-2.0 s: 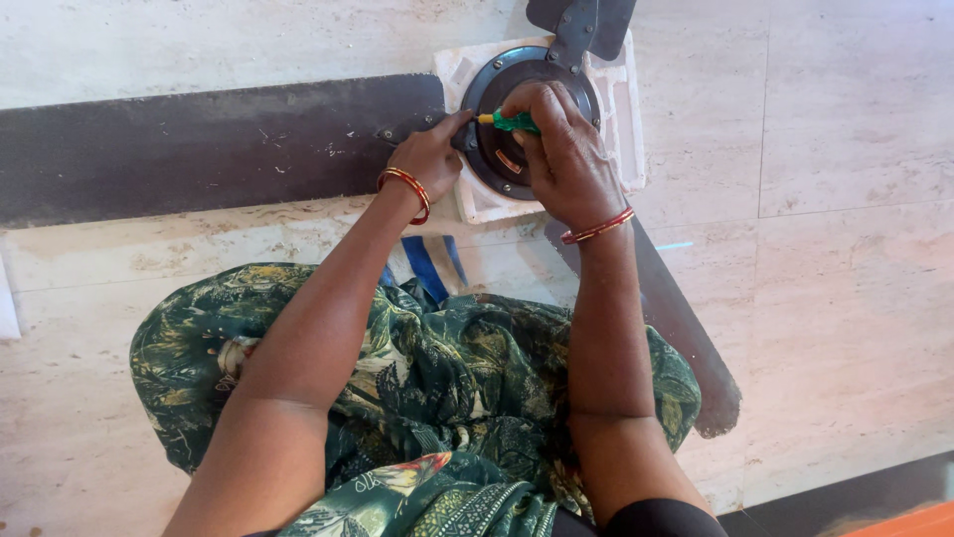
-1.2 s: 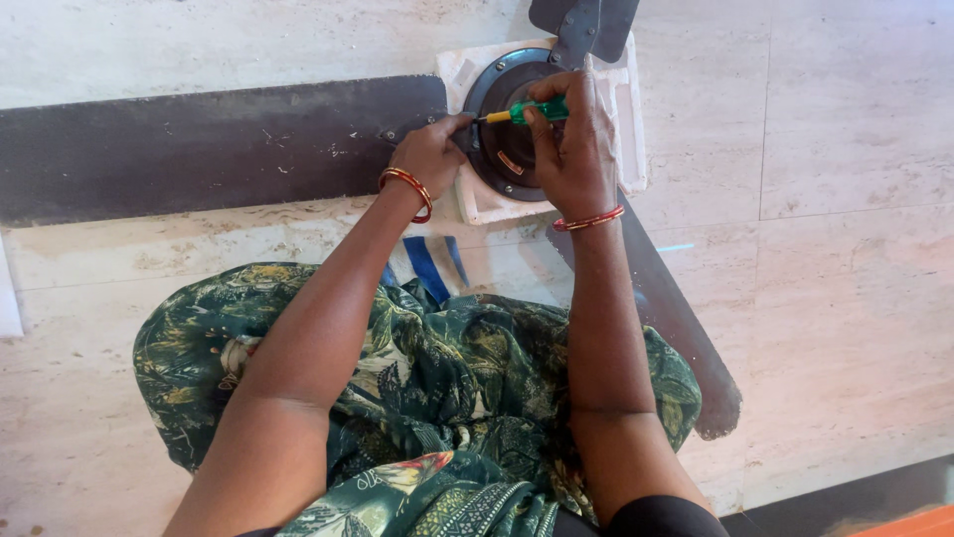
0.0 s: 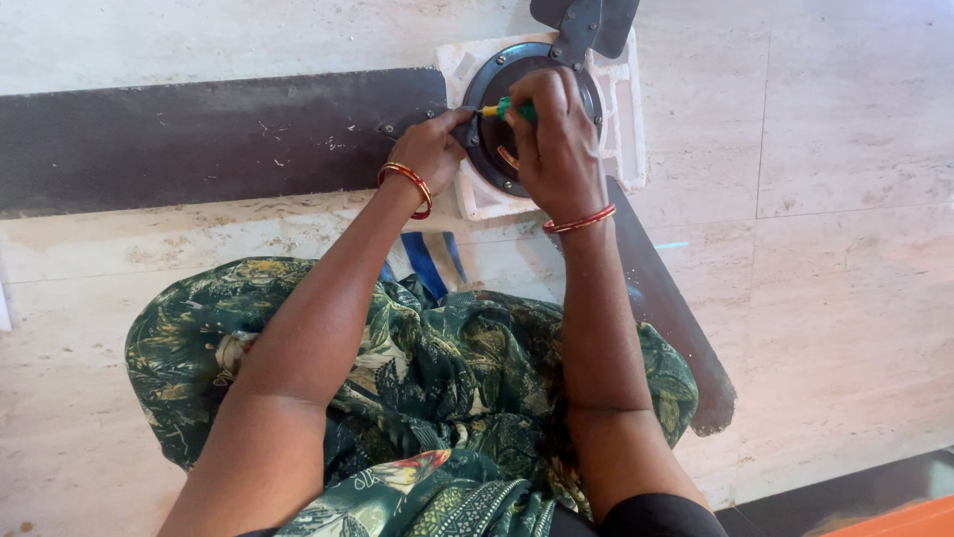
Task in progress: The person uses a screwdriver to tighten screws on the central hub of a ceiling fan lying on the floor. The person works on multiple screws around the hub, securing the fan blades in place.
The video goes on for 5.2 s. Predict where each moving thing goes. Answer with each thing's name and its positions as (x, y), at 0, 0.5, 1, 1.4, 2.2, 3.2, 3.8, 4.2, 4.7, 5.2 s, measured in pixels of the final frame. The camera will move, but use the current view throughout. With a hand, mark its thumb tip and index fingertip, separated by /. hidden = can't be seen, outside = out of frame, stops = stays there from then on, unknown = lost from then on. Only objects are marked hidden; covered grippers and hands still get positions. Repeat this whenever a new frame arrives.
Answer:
green-handled screwdriver with yellow shaft: (508, 109) (493, 97) (497, 121) (531, 149) (510, 132) (512, 121) (478, 113) (485, 93) (497, 114) (519, 117)
left hand: (454, 144)/(470, 112) (442, 121)/(453, 95) (451, 123)/(467, 100) (452, 155)/(468, 105) (456, 159)/(468, 105) (459, 160)/(463, 108) (469, 150)/(469, 108) (456, 130)/(460, 102) (462, 133)/(481, 112) (461, 140)/(480, 115)
right hand: (516, 104)/(522, 95) (483, 96)/(498, 83) (504, 113)/(517, 98) (541, 156)/(554, 148) (522, 145)/(529, 132) (522, 130)/(535, 122) (486, 114)/(481, 100) (478, 85)/(493, 63) (500, 112)/(514, 91) (530, 117)/(545, 102)

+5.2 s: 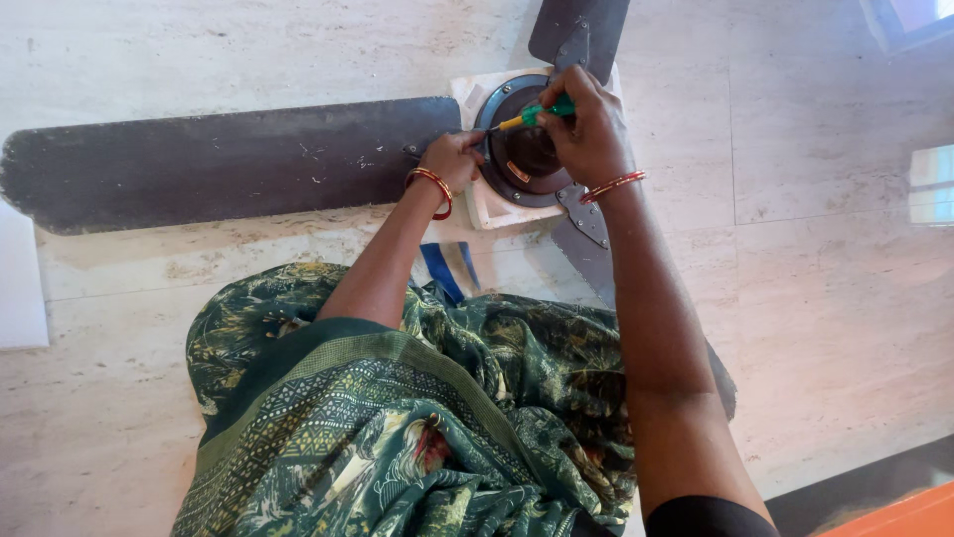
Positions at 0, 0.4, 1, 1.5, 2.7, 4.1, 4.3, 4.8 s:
green-handled screwdriver with yellow shaft: (532, 115) (512, 115) (512, 106) (515, 132) (633, 170) (630, 171) (611, 166) (569, 152)
right hand: (541, 115)/(555, 99) (512, 122)/(511, 112) (504, 102)/(521, 84) (518, 140)/(523, 119) (632, 177)/(666, 163) (627, 181)/(660, 166) (610, 176)/(641, 160) (568, 162)/(598, 149)

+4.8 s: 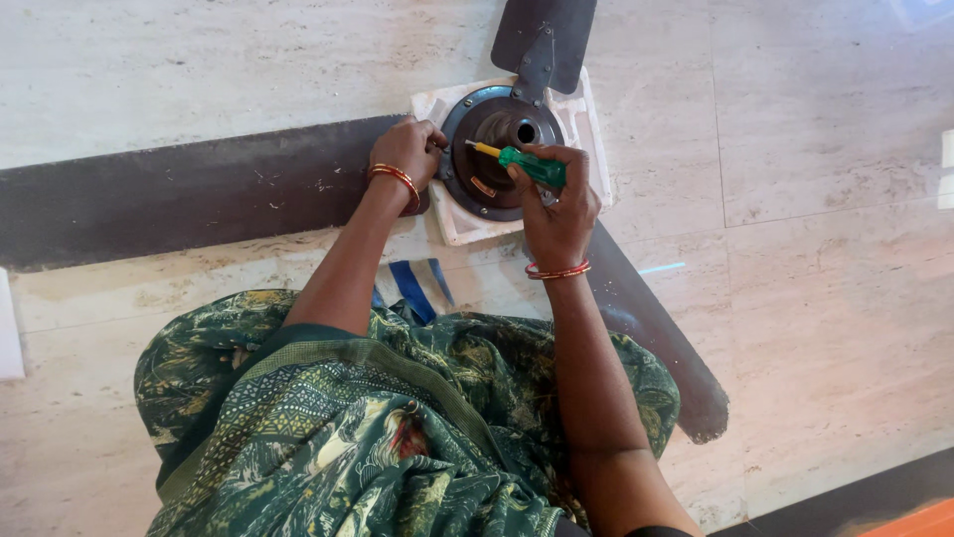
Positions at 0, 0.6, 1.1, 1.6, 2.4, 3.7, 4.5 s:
green-handled screwdriver with yellow shaft: (511, 158) (484, 163) (478, 163) (470, 170) (448, 146) (474, 133) (480, 143)
left hand: (433, 146)/(442, 143) (432, 146)/(440, 143) (433, 154)/(439, 146) (437, 154)/(441, 146) (450, 155)/(437, 148) (435, 159)/(439, 147) (417, 156)/(441, 151)
right hand: (512, 167)/(540, 153) (493, 176)/(502, 156) (487, 176)/(493, 159) (479, 184)/(472, 167) (450, 147)/(456, 128) (460, 128)/(489, 106) (487, 146)/(497, 126)

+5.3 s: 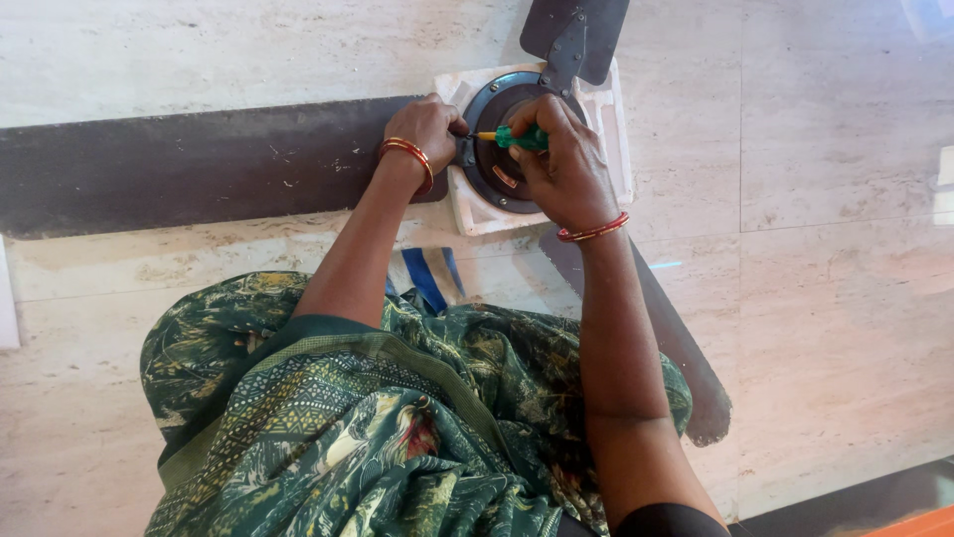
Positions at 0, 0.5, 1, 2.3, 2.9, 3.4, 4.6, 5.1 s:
green-handled screwdriver with yellow shaft: (507, 137) (499, 142) (494, 145) (484, 142) (483, 116) (497, 136) (507, 136) (497, 140)
left hand: (444, 137)/(463, 133) (442, 137)/(464, 133) (443, 138)/(463, 133) (471, 145)/(459, 135) (468, 136)/(467, 131) (453, 139)/(464, 131) (442, 137)/(462, 129) (444, 139)/(463, 130)
right hand: (517, 151)/(524, 130) (516, 158)/(512, 140) (504, 157)/(503, 141) (484, 143)/(481, 130) (470, 116)/(491, 89) (489, 136)/(512, 117) (509, 144)/(525, 122) (500, 151)/(515, 127)

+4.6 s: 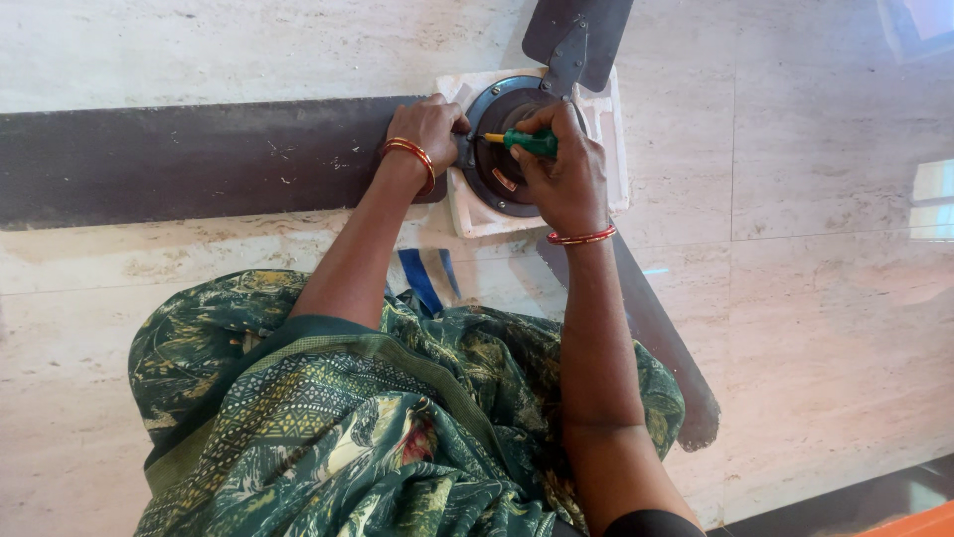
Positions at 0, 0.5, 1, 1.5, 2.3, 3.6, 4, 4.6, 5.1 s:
green-handled screwdriver with yellow shaft: (513, 140) (502, 144) (505, 144) (500, 148) (510, 143) (494, 150) (495, 153) (514, 145) (517, 142)
right hand: (514, 149)/(532, 127) (505, 155)/(521, 131) (507, 154)/(523, 131) (498, 159)/(511, 137) (511, 153)/(527, 130) (497, 163)/(506, 143) (494, 163)/(506, 142) (516, 155)/(533, 132) (517, 152)/(532, 133)

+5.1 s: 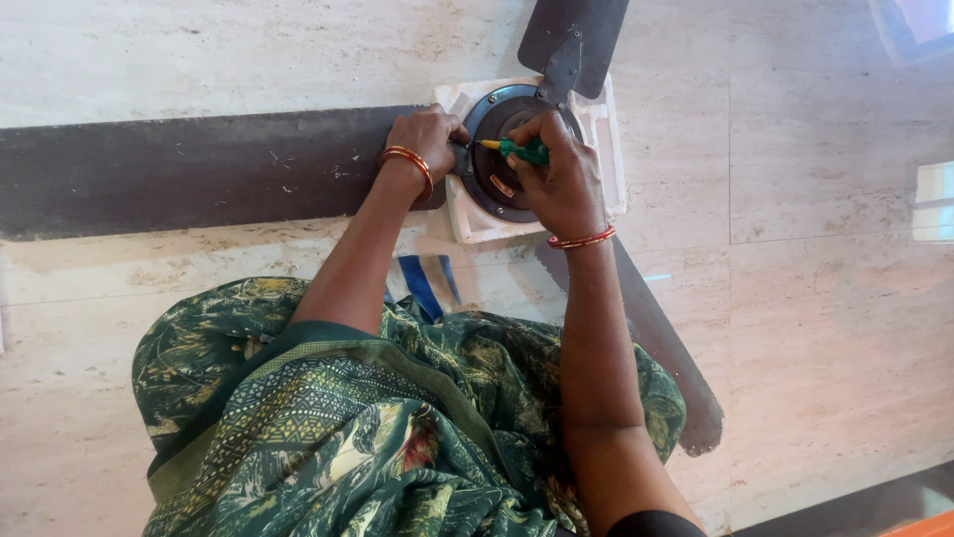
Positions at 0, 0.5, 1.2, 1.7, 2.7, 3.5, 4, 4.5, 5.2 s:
green-handled screwdriver with yellow shaft: (510, 148) (508, 150) (506, 155) (498, 161) (492, 134) (512, 160) (502, 155) (519, 127) (516, 127)
right hand: (511, 158)/(525, 139) (508, 161)/(526, 140) (513, 170)/(518, 150) (511, 180)/(507, 159) (481, 138)/(503, 112) (507, 166)/(535, 152) (499, 159)/(525, 142) (516, 125)/(551, 97) (509, 125)/(546, 97)

